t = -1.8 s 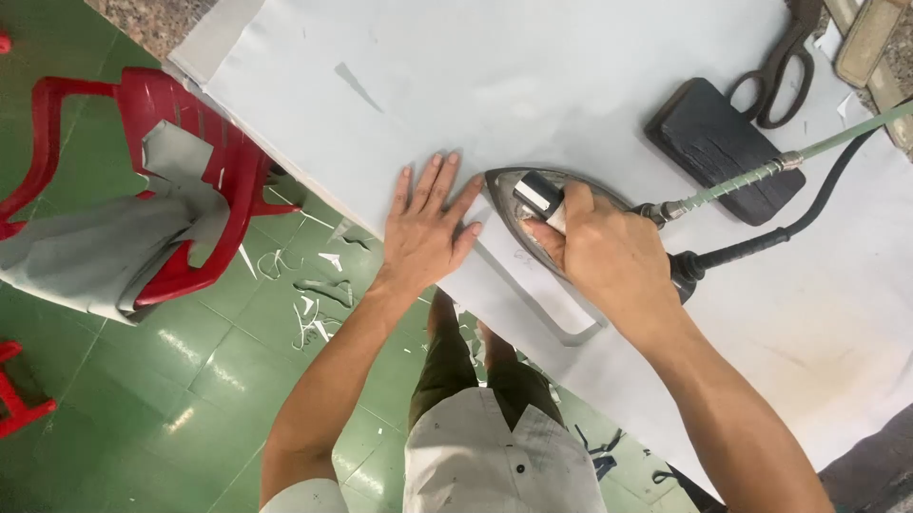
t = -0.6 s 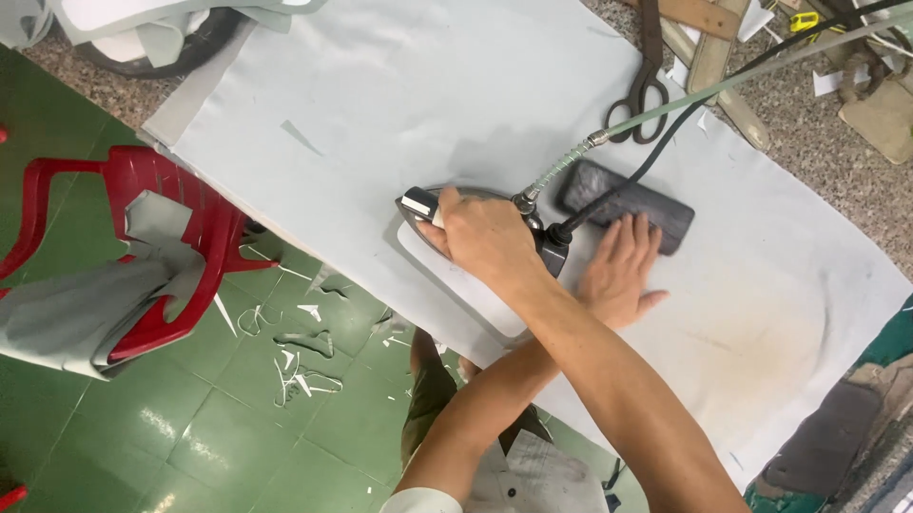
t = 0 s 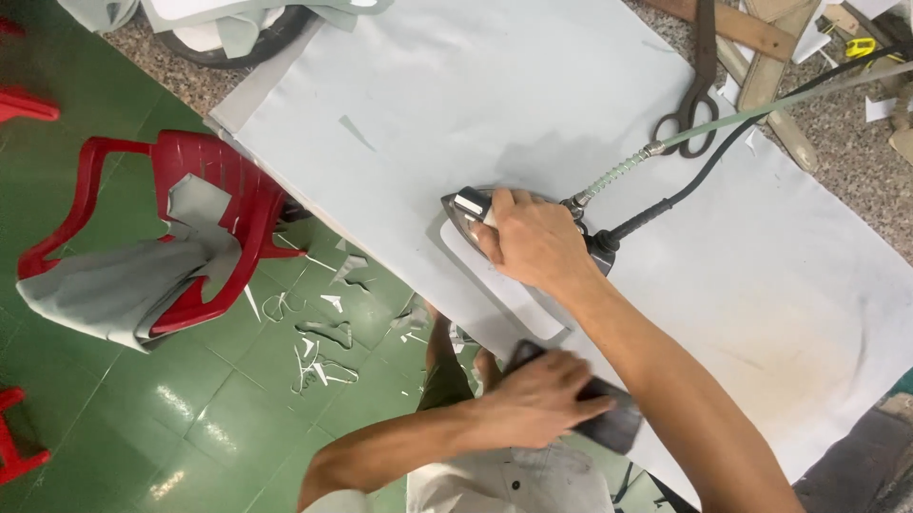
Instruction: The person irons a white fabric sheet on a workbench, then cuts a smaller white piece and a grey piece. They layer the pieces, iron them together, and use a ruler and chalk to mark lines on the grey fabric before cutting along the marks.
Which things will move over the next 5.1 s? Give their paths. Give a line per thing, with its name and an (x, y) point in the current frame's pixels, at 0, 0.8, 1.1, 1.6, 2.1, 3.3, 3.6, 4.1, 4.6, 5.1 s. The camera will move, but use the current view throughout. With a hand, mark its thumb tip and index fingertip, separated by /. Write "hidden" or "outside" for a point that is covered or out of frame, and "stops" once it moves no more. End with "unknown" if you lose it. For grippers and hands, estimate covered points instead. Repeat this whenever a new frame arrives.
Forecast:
steam iron: (525, 235) (516, 223) (518, 229) (598, 300) (601, 326) (662, 385) (686, 312) (691, 314) (678, 310) (689, 314)
black rectangular pressing block: (573, 396) (368, 143) (394, 159) (473, 214) (477, 219) (479, 220) (555, 277) (553, 297) (552, 295) (534, 191)
left hand: (569, 411)/(609, 400) (399, 175)/(383, 128) (418, 187)/(409, 141) (472, 242)/(504, 203) (453, 241)/(508, 207) (470, 248)/(512, 210) (534, 301)/(589, 278) (537, 316)/(584, 302) (536, 316)/(585, 301) (525, 222)/(573, 186)
right hand: (482, 224)/(506, 210) (469, 221)/(504, 217) (468, 225)/(500, 214) (553, 301)/(586, 284) (555, 314)/(595, 314) (653, 381)/(685, 359) (678, 287)/(716, 274) (705, 353)/(719, 323) (674, 287)/(717, 269) (674, 286)/(712, 271)

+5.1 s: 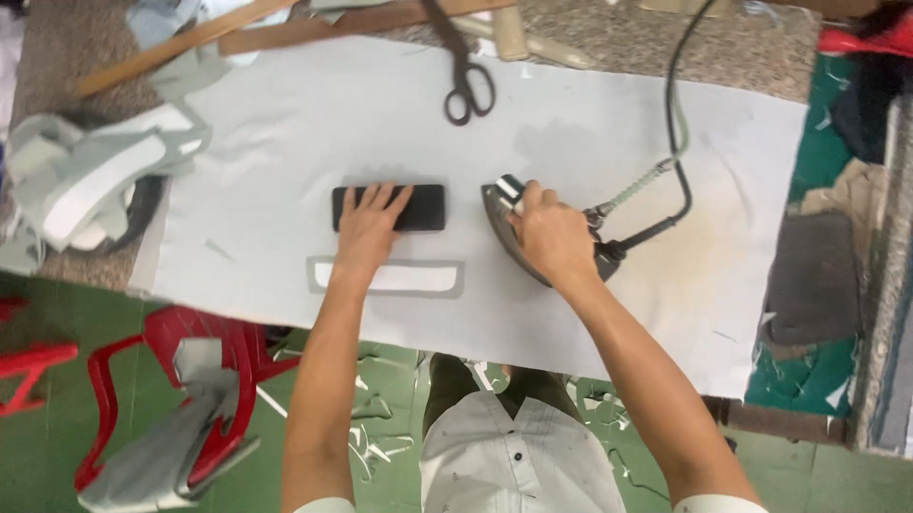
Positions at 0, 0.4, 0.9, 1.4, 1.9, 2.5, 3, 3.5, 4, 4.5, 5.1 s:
steam iron: (542, 235) (539, 238) (525, 271) (536, 262) (540, 251) stops
black rectangular pressing block: (388, 208) (356, 151) (341, 143) stops
grey collar piece with white interfacing: (388, 278) (388, 278) (384, 292) (393, 280) (365, 265) (81, 180) (90, 181) stops
left hand: (394, 236)/(410, 188) (360, 182)/(375, 135) (378, 272)/(378, 239) (387, 282)/(377, 259) (355, 292)/(354, 282) (12, 222)/outside (410, 337)/(418, 327) (741, 498)/(754, 494) outside outside outside
right hand: (513, 221)/(536, 193) (527, 218)/(539, 215) (526, 251)/(532, 252) (534, 246)/(533, 242) (364, 290)/(400, 264) (93, 186)/(147, 170) (448, 329)/(460, 318) (727, 489)/(718, 474) outside outside outside

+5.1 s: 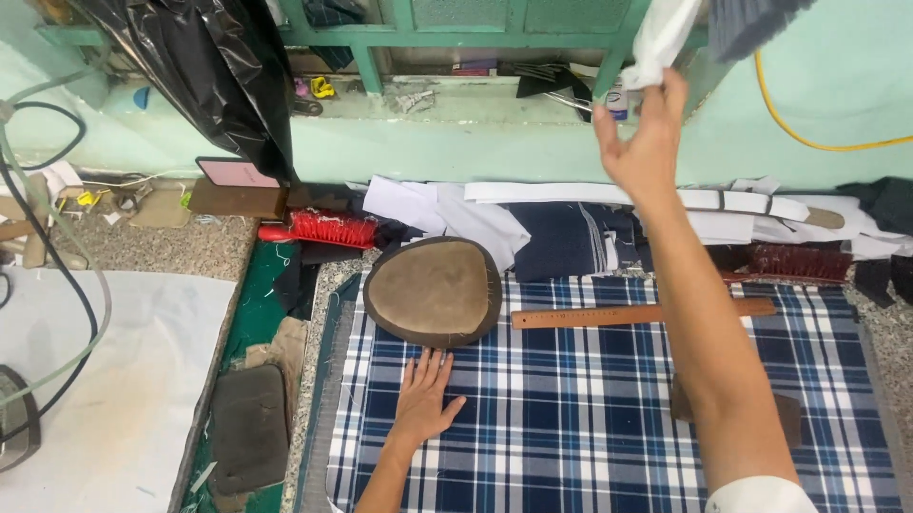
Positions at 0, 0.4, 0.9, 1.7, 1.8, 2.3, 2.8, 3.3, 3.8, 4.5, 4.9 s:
steam iron: (11, 416) (11, 416) (11, 416) (11, 416) (11, 416) outside (183, 437) (261, 413) stops
folded white fabric sheet: (660, 40) (418, 415) outside outside outside outside outside outside outside outside outside
left hand: (465, 394)/(451, 354) (420, 399)/(366, 355) outside outside outside outside outside outside outside outside outside
right hand: (597, 102)/(630, 72) (431, 427)/(456, 441) outside outside outside outside (109, 433)/(141, 421) (73, 382)/(81, 360) outside outside outside

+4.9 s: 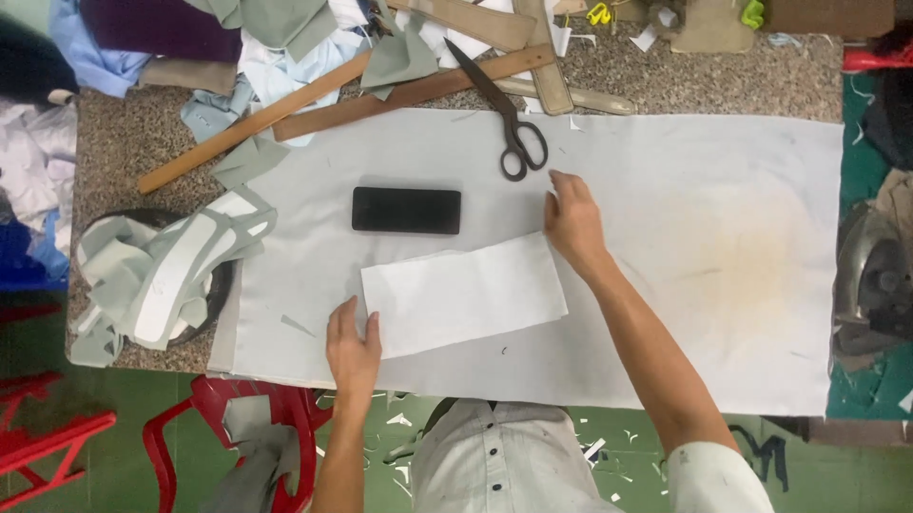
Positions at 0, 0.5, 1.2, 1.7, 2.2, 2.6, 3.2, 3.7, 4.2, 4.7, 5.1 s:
large tailor's scissors: (508, 113) (510, 118) (591, 369) (536, 367) (540, 365) (532, 337) (528, 314) (674, 269) stops
folded white fabric sheet: (464, 295) (462, 295) (459, 295) (459, 294) (456, 293) (455, 293) (453, 295) (443, 284) (696, 398) outside outside
left hand: (372, 315)/(355, 298) (531, 316)/(514, 306) (502, 314)/(497, 282) (500, 300)/(498, 269) (500, 301)/(498, 269) (500, 300)/(493, 266) (499, 301)/(491, 265) (388, 315)/(370, 320) (711, 421)/(701, 397) outside outside
right hand: (555, 196)/(552, 173) (526, 180)/(525, 130) (597, 422)/(587, 408) (545, 408)/(529, 415) (539, 408)/(538, 417) (535, 377)/(532, 391) (527, 350)/(529, 360) (644, 308)/(680, 288) (801, 464)/(810, 412) outside outside

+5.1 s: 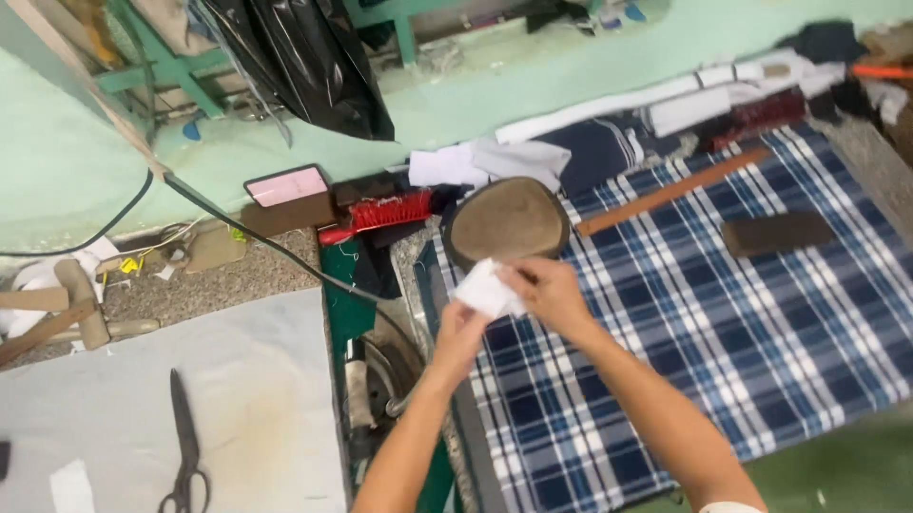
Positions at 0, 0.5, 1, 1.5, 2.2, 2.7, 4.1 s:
black rectangular pressing block: (3, 459) (3, 459) (3, 459) (3, 459) (3, 459) outside outside
large tailor's scissors: (187, 456) (187, 456) (187, 456) (187, 456) (185, 413) (195, 376) (195, 376)
folded white fabric sheet: (491, 289) outside hidden hidden hidden hidden hidden
small white fabric strip: (71, 489) (71, 489) (71, 489) (71, 489) outside outside (38, 468)
crumpled grey fabric scrap: outside outside outside outside outside outside (34, 478)
left hand: (502, 295)/(484, 285) (467, 109)/(451, 90) (459, 328)/(458, 310) outside outside outside outside
right hand: (499, 272)/(502, 267) outside (487, 66)/(491, 37) (216, 356)/(200, 339) (165, 412)/(167, 387) (24, 401)/(17, 384) (46, 461)/(79, 426)

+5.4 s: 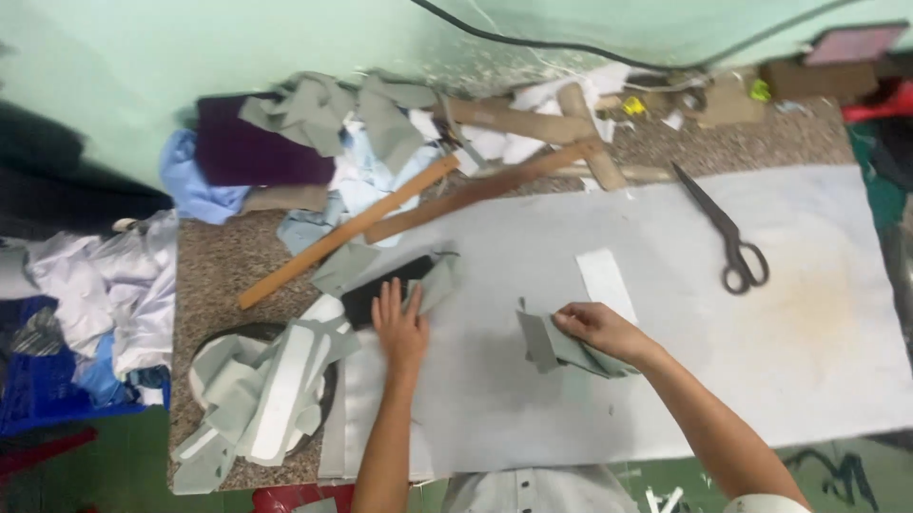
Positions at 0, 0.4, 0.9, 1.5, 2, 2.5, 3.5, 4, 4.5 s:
small white fabric strip: (606, 285) (607, 281) (619, 292) (619, 292) (611, 280) (597, 283) (574, 434) (576, 410) (547, 400)
flat grey fabric piece: (568, 346) (573, 362) (583, 365) (560, 394) (559, 401) (553, 394) (566, 411) stops
left hand: (419, 314)/(419, 287) (487, 340)/(476, 322) (523, 366)/(524, 376) (484, 386)/(467, 374) (540, 406)/(495, 379) (531, 404)/(485, 378) (570, 432)/(561, 435) (559, 409)/(563, 406) (479, 399)/(488, 399)
right hand: (557, 319)/(552, 326) (612, 297)/(617, 293) (636, 370)/(637, 378) (598, 392)/(597, 379) (607, 292)/(604, 270) (618, 300)/(625, 293) (587, 424)/(575, 425) (586, 406)/(595, 408) (605, 365)/(604, 362)

